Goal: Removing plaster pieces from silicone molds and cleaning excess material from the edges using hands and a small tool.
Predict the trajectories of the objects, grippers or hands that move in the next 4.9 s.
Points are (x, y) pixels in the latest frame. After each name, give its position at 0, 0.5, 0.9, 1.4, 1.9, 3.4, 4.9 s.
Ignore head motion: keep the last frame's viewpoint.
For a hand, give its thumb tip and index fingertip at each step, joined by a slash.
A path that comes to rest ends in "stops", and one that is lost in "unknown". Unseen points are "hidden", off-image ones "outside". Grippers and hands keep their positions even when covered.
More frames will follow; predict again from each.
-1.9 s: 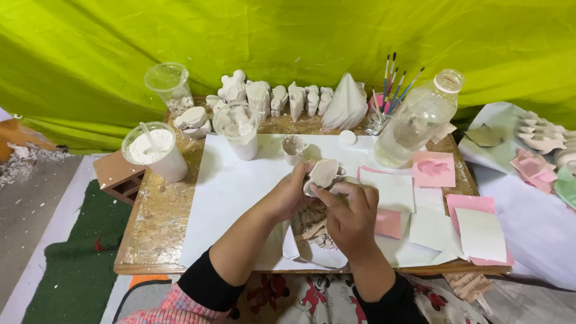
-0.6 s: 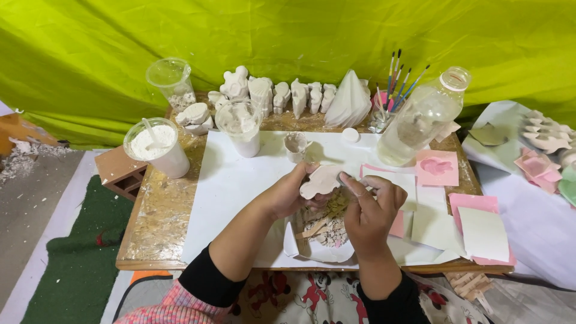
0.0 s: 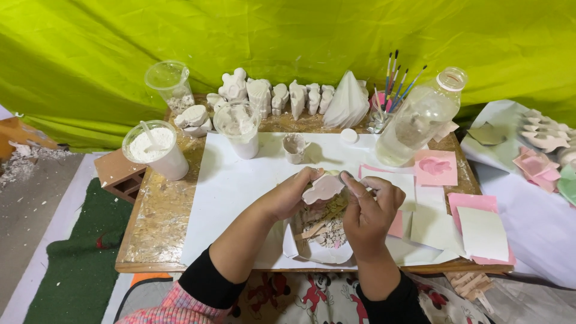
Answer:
small white plaster figure: (323, 187) (326, 187) (318, 176) (325, 186) stops
small gray scraping tool: (344, 176) (346, 176) (331, 180) (345, 173) (319, 186) stops
left hand: (325, 174)/(328, 194) (325, 180)/(334, 197) (315, 160)/(325, 181) (320, 174)/(327, 193) (324, 171)/(330, 182) (328, 168)/(335, 181) (330, 168)/(335, 180)
right hand: (355, 184)/(342, 177) (358, 182)/(344, 175) (343, 187)/(328, 181) (354, 183)/(344, 173) (338, 193)/(320, 187) (336, 195)/(317, 189) (343, 195)/(323, 191)

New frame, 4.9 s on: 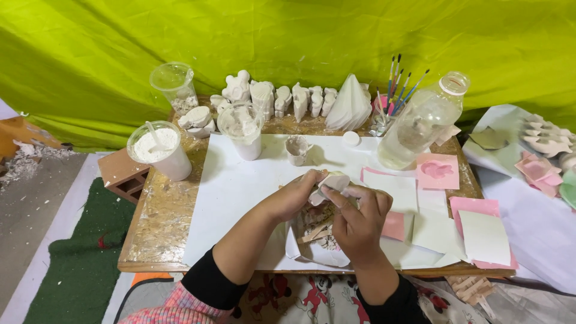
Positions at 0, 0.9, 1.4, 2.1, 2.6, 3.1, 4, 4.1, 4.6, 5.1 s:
small white plaster figure: (328, 186) (323, 179) (320, 177) (320, 179) (321, 179) (323, 186) (324, 193) (325, 193) (330, 186) (325, 182)
small gray scraping tool: (324, 189) (340, 179) (336, 182) (337, 182) (341, 178) (345, 180) (326, 188) (325, 188) (314, 196) (310, 199)
left hand: (332, 169)/(337, 181) (320, 163)/(327, 184) (318, 162)/(327, 181) (316, 162)/(325, 183) (319, 163)/(326, 185) (325, 167)/(327, 187) (329, 174)/(336, 188) (326, 174)/(334, 189) (326, 175)/(334, 187) (326, 168)/(334, 186)
right hand: (345, 196)/(325, 191) (359, 193)/(337, 186) (355, 195)/(330, 185) (357, 195)/(332, 185) (360, 192)/(337, 182) (367, 191)/(346, 181) (347, 198)/(327, 192) (345, 198)/(325, 192) (334, 203)/(313, 201) (334, 204)/(311, 202)

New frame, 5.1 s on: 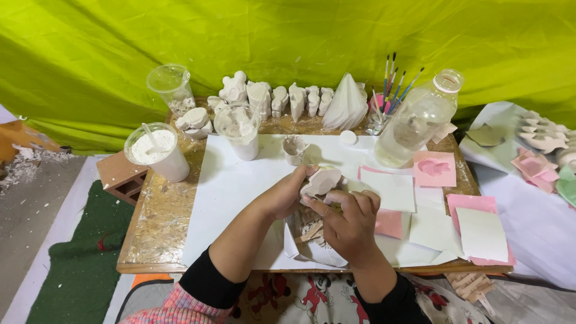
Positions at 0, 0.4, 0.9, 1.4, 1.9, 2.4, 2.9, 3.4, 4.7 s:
small white plaster figure: (321, 182) (319, 173) (324, 176) (316, 167) (300, 149) (302, 153) (325, 180) (316, 182) (303, 195)
small gray scraping tool: (306, 198) (345, 176) (350, 173) (351, 172) (350, 172) (349, 172) (340, 180) (332, 186) (313, 197)
left hand: (322, 168)/(331, 185) (319, 161)/(325, 171) (329, 170)/(327, 170) (318, 156)/(307, 160) (289, 143)/(305, 155) (299, 153)/(311, 161) (318, 167)/(316, 164) (310, 153)/(321, 160) (284, 145)/(312, 178)
right hand: (330, 203)/(307, 201) (357, 186)/(341, 177) (358, 185)/(348, 174) (358, 186)/(349, 172) (359, 185)/(350, 171) (356, 186)/(347, 173) (354, 190)/(345, 175) (344, 195)/(331, 185) (327, 200)/(310, 200)

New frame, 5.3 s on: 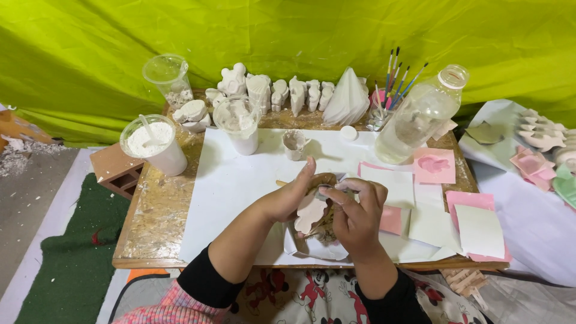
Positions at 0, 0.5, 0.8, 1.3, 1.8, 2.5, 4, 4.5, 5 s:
small white plaster figure: (311, 212) (311, 208) (310, 216) (311, 218) (310, 217) (311, 207) (313, 201) stops
small gray scraping tool: (323, 190) (326, 192) (321, 198) (323, 199) (319, 199) (319, 192) (315, 189) (310, 200) (319, 189)
left hand: (309, 154)/(340, 181) (301, 155)/(337, 192) (310, 155)/(346, 183) (316, 149)/(349, 182) (305, 157)/(343, 194) (299, 147)/(333, 202) (328, 171)/(335, 176) (324, 168)/(332, 189) (321, 160)/(333, 188)
right hand: (343, 192)/(322, 191) (338, 193)/(325, 195) (333, 196)/(319, 198) (335, 198)/(323, 201) (329, 199)/(319, 202) (329, 198)/(317, 196) (330, 195)/(315, 193) (328, 201)/(308, 202) (335, 195)/(318, 195)

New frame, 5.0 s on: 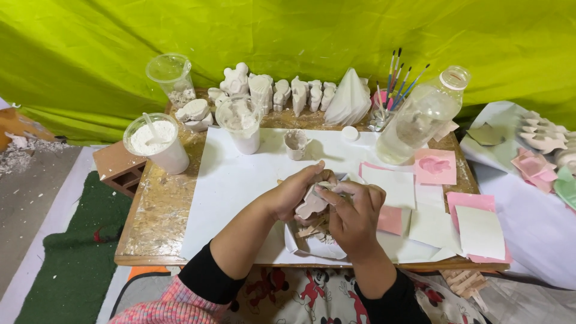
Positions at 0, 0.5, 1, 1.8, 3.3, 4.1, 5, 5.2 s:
small gray scraping tool: (319, 188) (314, 199) (307, 203) (318, 193) (324, 186) (322, 185) (322, 186) (326, 183)
left hand: (322, 160)/(333, 188) (324, 164)/(336, 192) (317, 159)/(333, 188) (320, 160)/(336, 189) (300, 148)/(333, 187) (302, 150)/(333, 190) (301, 150)/(336, 189) (295, 145)/(333, 187)
right hand: (335, 194)/(318, 194) (328, 199)/(313, 201) (324, 203)/(307, 206) (332, 195)/(320, 197) (340, 189)/(324, 188) (338, 191)/(323, 191) (340, 192)/(322, 189) (345, 189)/(327, 186)

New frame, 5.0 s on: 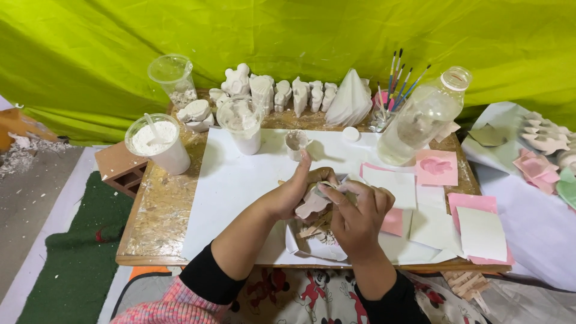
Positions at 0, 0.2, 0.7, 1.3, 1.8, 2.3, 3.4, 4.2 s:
small white plaster figure: (313, 202) (312, 198) (313, 195) (309, 190) (305, 179) (318, 193) (318, 190) (322, 195)
left hand: (301, 150)/(337, 190) (295, 146)/(333, 187) (293, 144)/(334, 184) (288, 143)/(330, 179) (274, 146)/(316, 160) (304, 169)/(334, 178) (296, 162)/(329, 176) (291, 169)/(336, 190)
right hand: (341, 192)/(322, 190) (345, 190)/(328, 187) (346, 193)/(330, 190) (347, 189)/(331, 184) (335, 199)/(330, 189) (322, 207)/(322, 183) (328, 236)/(325, 219) (306, 235)/(305, 218)

